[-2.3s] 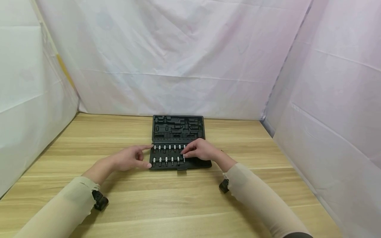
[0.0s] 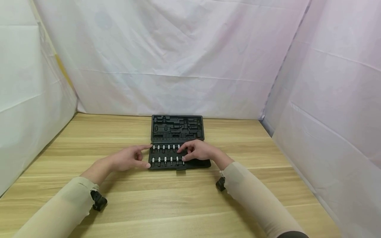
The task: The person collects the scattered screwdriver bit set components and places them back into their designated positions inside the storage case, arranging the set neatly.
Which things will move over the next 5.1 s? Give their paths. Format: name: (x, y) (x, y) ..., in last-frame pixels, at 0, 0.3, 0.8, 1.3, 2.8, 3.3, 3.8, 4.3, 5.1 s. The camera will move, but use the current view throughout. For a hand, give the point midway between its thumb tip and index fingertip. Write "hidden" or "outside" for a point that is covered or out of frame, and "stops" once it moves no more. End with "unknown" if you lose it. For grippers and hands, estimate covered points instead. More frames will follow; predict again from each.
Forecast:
right hand: (180, 157) (180, 157) (180, 157) (184, 155) (225, 152) (224, 153) (225, 154) (224, 150) (229, 149)

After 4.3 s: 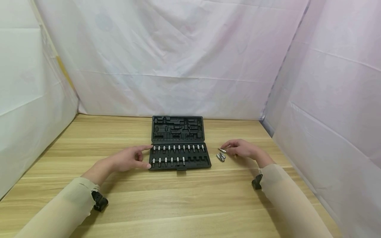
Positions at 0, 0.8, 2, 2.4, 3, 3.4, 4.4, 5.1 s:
silver screwdriver bit socket: (223, 151) (227, 147) (202, 144) (195, 149) (189, 156) (189, 160) stops
right hand: (225, 151) (230, 149) (203, 145) (195, 150) (189, 156) (190, 159) (185, 157) (185, 156)

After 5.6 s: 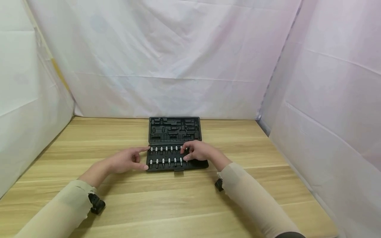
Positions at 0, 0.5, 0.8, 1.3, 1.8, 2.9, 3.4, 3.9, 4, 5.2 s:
silver screwdriver bit socket: (220, 156) (220, 156) (220, 156) (220, 156) (220, 156) (223, 155) (223, 150) (215, 145) (213, 146) (198, 150)
right hand: (182, 157) (183, 157) (183, 157) (196, 149) (219, 153) (223, 156) (224, 150) (217, 145) (215, 145) (198, 150)

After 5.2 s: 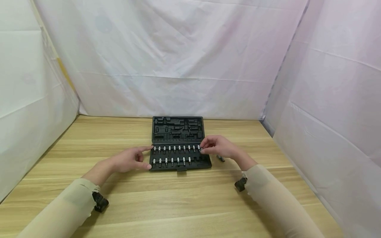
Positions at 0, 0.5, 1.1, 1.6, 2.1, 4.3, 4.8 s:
silver screwdriver bit socket: (201, 150) (195, 157) (195, 160) stops
silver screwdriver bit socket: (222, 159) hidden hidden hidden hidden (230, 158) (227, 150)
right hand: (202, 150) (196, 157) (193, 157) (192, 157) (192, 157) (230, 159) (228, 150)

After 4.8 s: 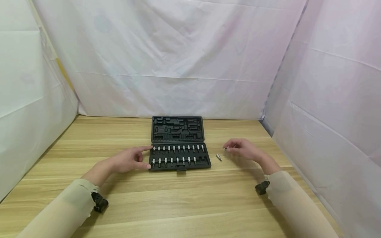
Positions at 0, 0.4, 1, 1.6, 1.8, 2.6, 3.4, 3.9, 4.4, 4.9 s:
silver screwdriver bit socket: (226, 149) (219, 146) (212, 149) (204, 153) (203, 155) (201, 160) stops
right hand: (227, 150) (220, 146) (213, 148) (204, 153) (202, 155) (201, 159) (197, 156) stops

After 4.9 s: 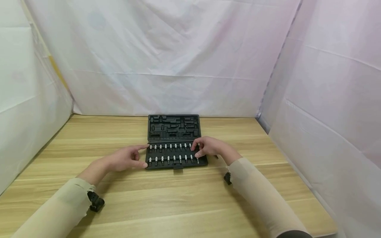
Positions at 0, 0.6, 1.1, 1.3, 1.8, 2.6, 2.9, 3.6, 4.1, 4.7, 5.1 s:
silver screwdriver bit socket: (216, 157) (216, 157) (216, 157) (216, 157) (216, 157) (215, 155) (215, 155) (217, 152) (215, 149) (208, 148) (204, 150)
right hand: (194, 155) (194, 155) (194, 155) (194, 155) (202, 147) (216, 154) (216, 156) (218, 154) (215, 149) (209, 148) (204, 150)

